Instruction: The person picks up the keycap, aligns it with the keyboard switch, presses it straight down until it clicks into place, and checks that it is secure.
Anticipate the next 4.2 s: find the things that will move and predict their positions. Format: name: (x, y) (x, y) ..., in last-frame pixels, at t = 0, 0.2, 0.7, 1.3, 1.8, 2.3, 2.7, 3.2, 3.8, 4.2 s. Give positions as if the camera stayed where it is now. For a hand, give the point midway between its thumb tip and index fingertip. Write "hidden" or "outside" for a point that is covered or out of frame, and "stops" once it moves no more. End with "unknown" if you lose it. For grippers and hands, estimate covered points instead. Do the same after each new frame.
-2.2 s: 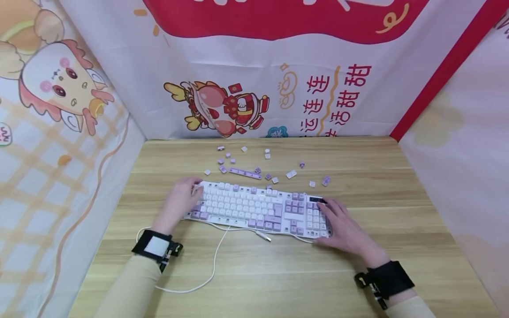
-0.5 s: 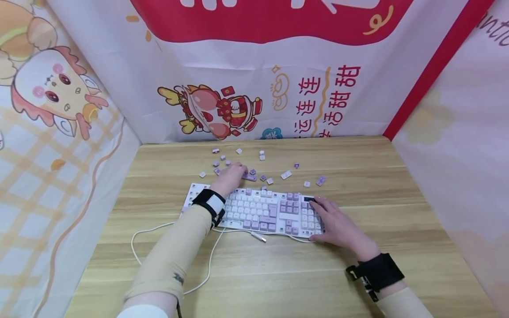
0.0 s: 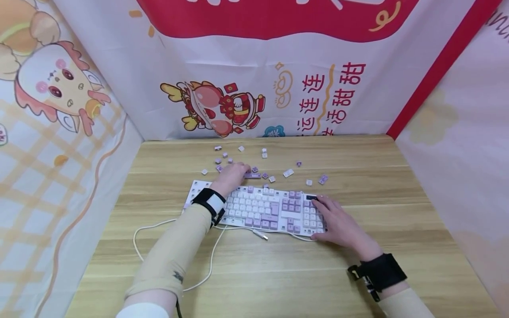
long purple spacebar keycap: (247, 175) (248, 172) (250, 172) (251, 178) (246, 192) (239, 189) (241, 186) (241, 206) (231, 215) (228, 212)
left hand: (244, 174) (246, 173) (250, 173) (249, 179) (242, 192) (239, 193) (239, 197) (239, 206) (229, 215) (228, 212)

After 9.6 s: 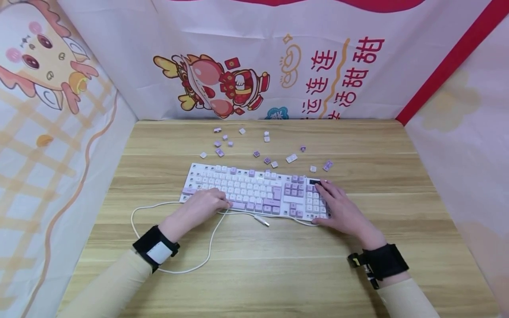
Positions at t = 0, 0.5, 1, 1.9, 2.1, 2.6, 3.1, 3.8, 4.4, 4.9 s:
small purple keycap: (220, 152) (220, 152) (220, 152) (220, 152) (220, 152) (223, 154) (222, 156) (223, 156) (223, 156) (212, 160)
left hand: (225, 209) (220, 196) (213, 182) (215, 159) (220, 156) (220, 155) (221, 157) (221, 157) (222, 158) (213, 160)

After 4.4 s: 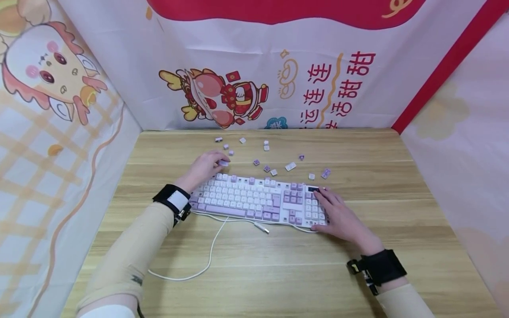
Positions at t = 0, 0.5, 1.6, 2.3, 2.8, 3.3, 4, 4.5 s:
small purple keycap: (224, 163) (214, 167) (192, 186) (192, 191) stops
left hand: (223, 165) (214, 167) (189, 185) (189, 190) stops

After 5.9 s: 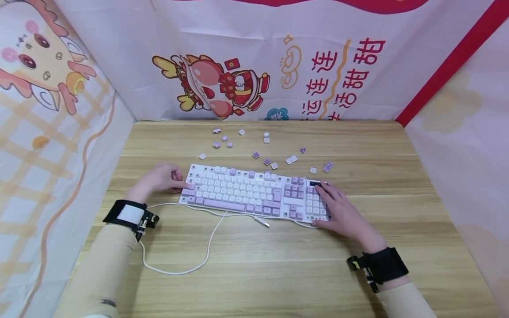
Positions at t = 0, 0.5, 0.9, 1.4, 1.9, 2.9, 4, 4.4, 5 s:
left hand: (182, 185) (184, 183) (183, 162) (194, 155) (204, 157) (203, 159) (210, 156) (209, 158) (206, 164)

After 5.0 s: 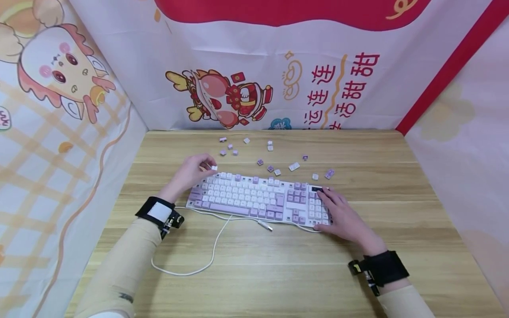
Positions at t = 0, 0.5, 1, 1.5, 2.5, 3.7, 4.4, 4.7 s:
small white keycap: (214, 168) (209, 172) (209, 177) (205, 186) (205, 190) stops
left hand: (212, 168) (209, 174) (206, 177) (203, 186) (203, 191) stops

